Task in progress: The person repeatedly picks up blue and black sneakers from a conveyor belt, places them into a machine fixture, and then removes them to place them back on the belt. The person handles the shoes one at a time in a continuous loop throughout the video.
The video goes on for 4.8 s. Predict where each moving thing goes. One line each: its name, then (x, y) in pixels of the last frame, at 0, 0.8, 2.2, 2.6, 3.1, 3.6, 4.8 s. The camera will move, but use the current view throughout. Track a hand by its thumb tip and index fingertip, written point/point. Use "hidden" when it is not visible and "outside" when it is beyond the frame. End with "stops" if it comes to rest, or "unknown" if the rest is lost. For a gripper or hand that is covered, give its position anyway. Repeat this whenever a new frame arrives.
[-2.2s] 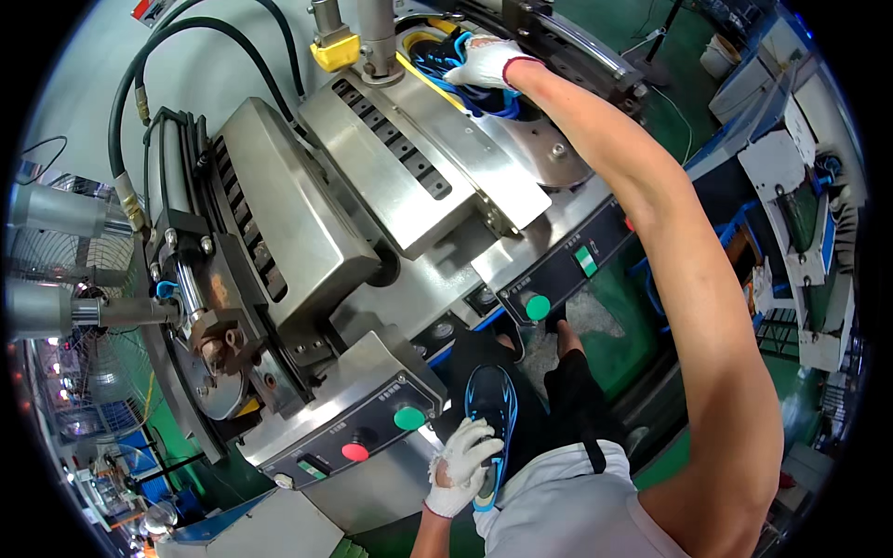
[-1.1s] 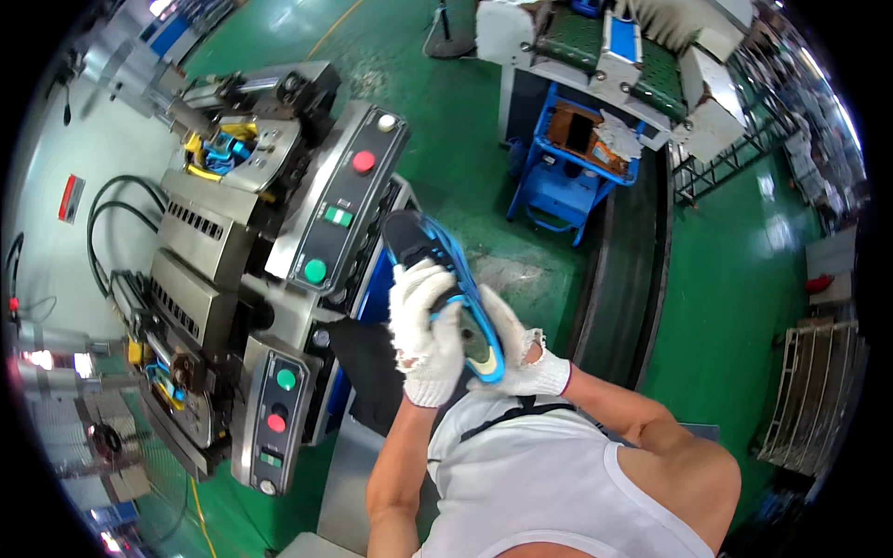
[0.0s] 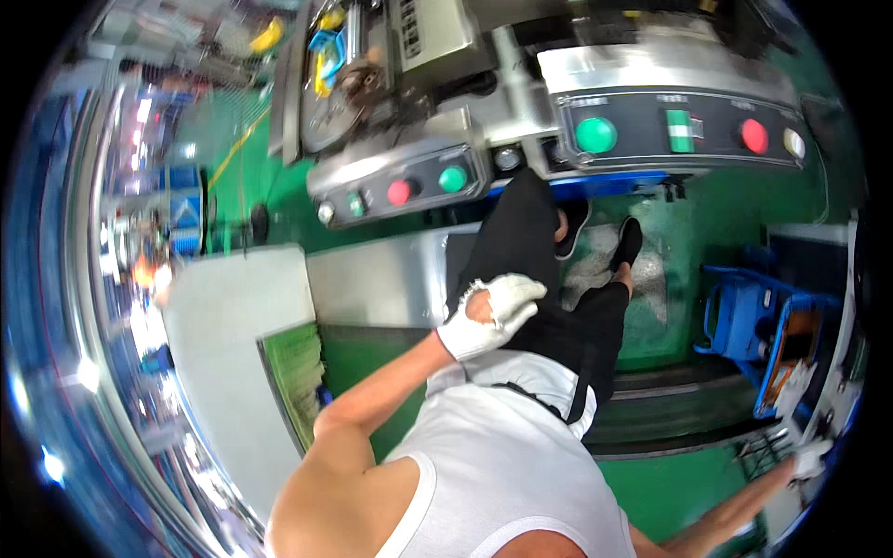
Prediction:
blue and black sneaker: (328, 53) (328, 53) (328, 53) (328, 53) (355, 43) (338, 37) (355, 279)
blue and black sneaker: hidden (319, 382) (367, 335) (341, 298) (466, 240) (533, 256) (382, 24)
left hand: (532, 305)/(540, 288) (314, 377)/(312, 382) (388, 339)/(368, 333) (373, 303)/(373, 298) (340, 41)/(311, 29) (326, 23)/(302, 19) (381, 313)/(359, 299)

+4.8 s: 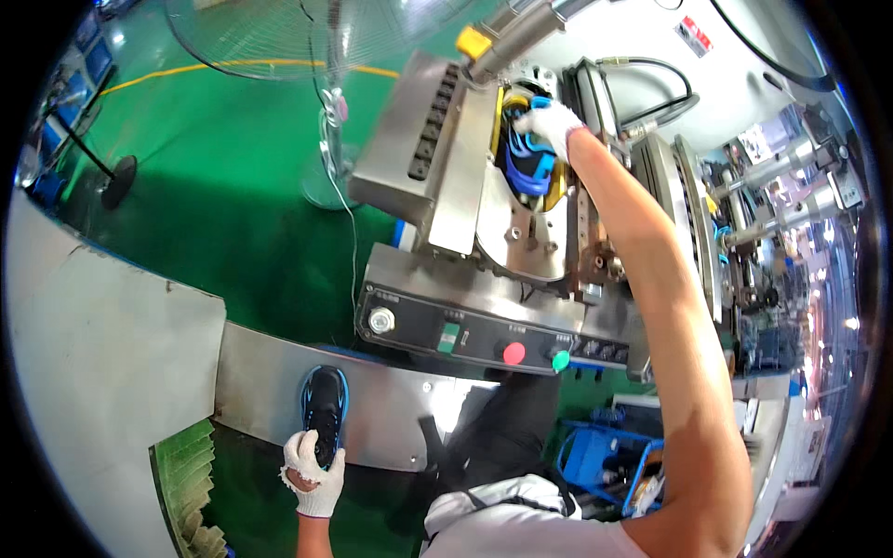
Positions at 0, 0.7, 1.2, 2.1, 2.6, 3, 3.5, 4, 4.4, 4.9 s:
blue and black sneaker: (324, 412) (325, 414) (357, 440) (686, 475) (730, 454) (734, 450) (740, 446) stops
blue and black sneaker: (527, 146) (512, 150) (598, 164) stops
blue and black sneaker: outside outside outside outside outside outside outside outside (242, 553) (329, 503)
left hand: (337, 454)/(312, 434) (332, 452)/(306, 432) (347, 446)/(336, 428) (669, 484)/(696, 461) (596, 476)/(612, 461) (539, 456)/(539, 441) (296, 522)/(281, 518) outside outside (304, 491)/(295, 485)
right hand: (518, 125)/(519, 120) (507, 134)/(517, 130) (522, 369)/(541, 326) (638, 488)/(644, 469) (723, 444)/(720, 447) unknown

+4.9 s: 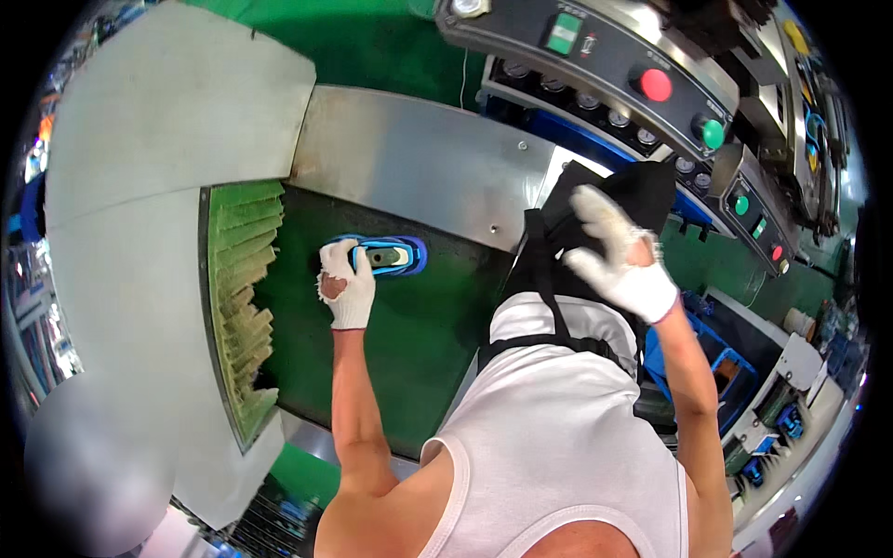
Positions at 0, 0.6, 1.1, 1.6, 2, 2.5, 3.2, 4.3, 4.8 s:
blue and black sneaker: (812, 133) (812, 133) (804, 129) (828, 143) (829, 269) (698, 218) (722, 234) (738, 477) (758, 459)
blue and black sneaker: (380, 257) (779, 269) (716, 315) (718, 316) (790, 291) (809, 127) (831, 131) stops
left hand: (360, 251)/(353, 244) (730, 289)/(764, 265) (809, 115)/(811, 87) unknown
right hand: (576, 258)/(581, 199) (674, 279)/(686, 243) (685, 339)/(680, 338) (686, 335)/(682, 353) (757, 308)/(753, 304) (803, 120)/(812, 133) (740, 181)/(771, 160) (726, 459)/(719, 468) unknown

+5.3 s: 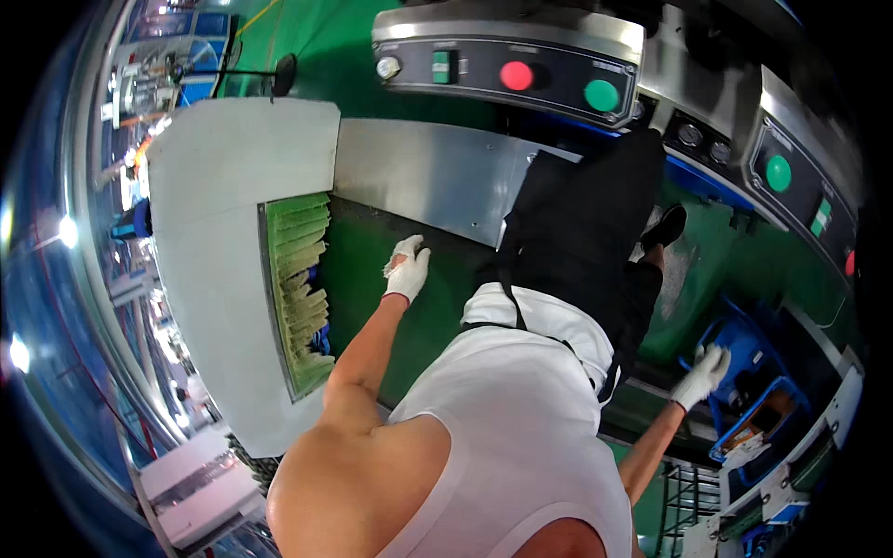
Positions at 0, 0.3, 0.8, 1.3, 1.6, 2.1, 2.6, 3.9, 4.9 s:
blue and black sneaker: hidden hidden hidden hidden hidden hidden hidden (329, 74) (371, 154)
blue and black sneaker: hidden hidden (319, 271) (319, 281) (318, 277) (388, 264) (459, 206) (663, 137) outside
left hand: (426, 249)/(419, 237) (377, 254)/(369, 247) (308, 261)/(304, 271) (309, 250)/(300, 259) (312, 246)/(300, 254) (394, 264)/(374, 264) (436, 174)/(446, 118) (352, 125)/(325, 99) (409, 207)/(390, 188)
right hand: (719, 353)/(728, 351) (612, 214)/(622, 177) (466, 208)/(469, 191) (472, 217)/(473, 191) (481, 215)/(481, 188) (470, 218)/(473, 183) (539, 184)/(499, 179) (655, 234)/(679, 171) outside

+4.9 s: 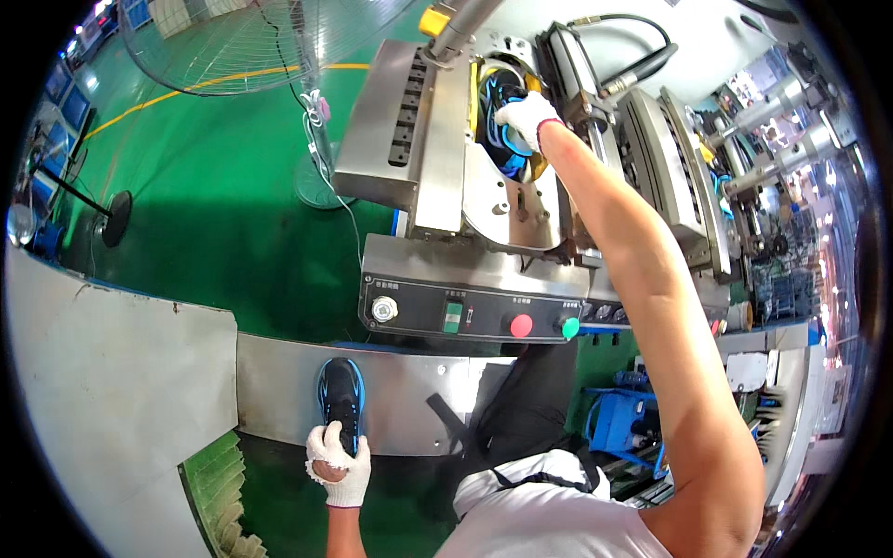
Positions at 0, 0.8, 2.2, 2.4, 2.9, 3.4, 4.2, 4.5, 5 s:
blue and black sneaker: (339, 402) (357, 424) (743, 434) (753, 418) hidden hidden hidden hidden hidden
blue and black sneaker: (508, 126) (591, 103) stops
blue and black sneaker: outside outside outside outside outside outside outside outside (372, 484)
left hand: (359, 442)/(334, 426) (369, 441)/(338, 421) (633, 444)/(655, 425) (603, 441)/(615, 421) (536, 431)/(527, 419) (319, 540)/(300, 544) outside outside (351, 479)/(339, 475)
right hand: (497, 118)/(513, 108) (506, 182)/(522, 137) (731, 441)/(730, 444) (748, 404)/(739, 418) (716, 399)/(717, 408) (606, 381)/(614, 368) (661, 371)/(665, 362) (624, 369)/(626, 350) (551, 422)/(545, 381)

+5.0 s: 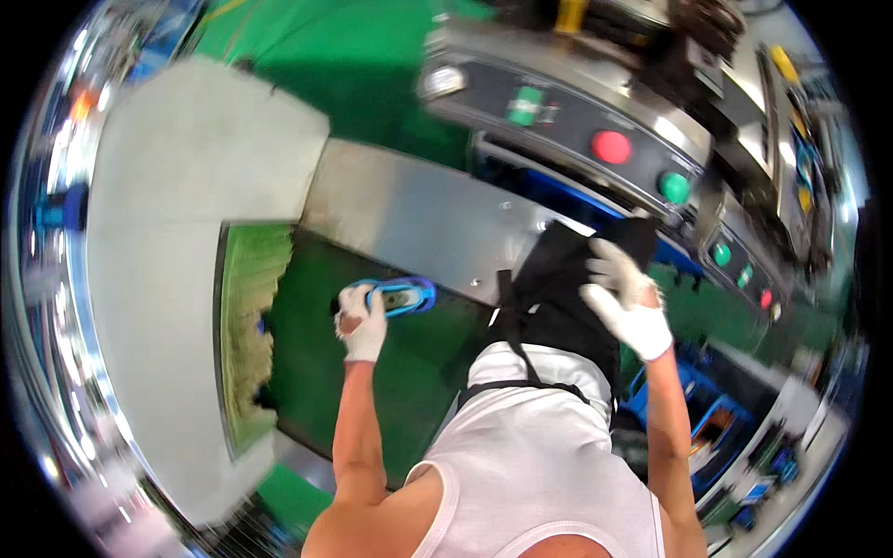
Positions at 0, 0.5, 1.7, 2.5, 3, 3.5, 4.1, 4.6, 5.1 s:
blue and black sneaker: (797, 163) (797, 163) (829, 183) (617, 294) (615, 291) (618, 299) (718, 476) (721, 516) hidden
blue and black sneaker: (391, 297) (623, 253) (691, 363) (791, 153) (812, 153) (812, 153) (812, 153) (812, 153) hidden
left hand: (379, 295)/(370, 289) (619, 292)/(634, 273) unknown
right hand: (590, 294)/(600, 247) (586, 292)/(596, 265) (677, 398)/(670, 386) (791, 142)/(801, 155) (800, 163)/(814, 164) (685, 266)/(727, 252) (696, 456)/(704, 482) (724, 511)/(719, 514) unknown

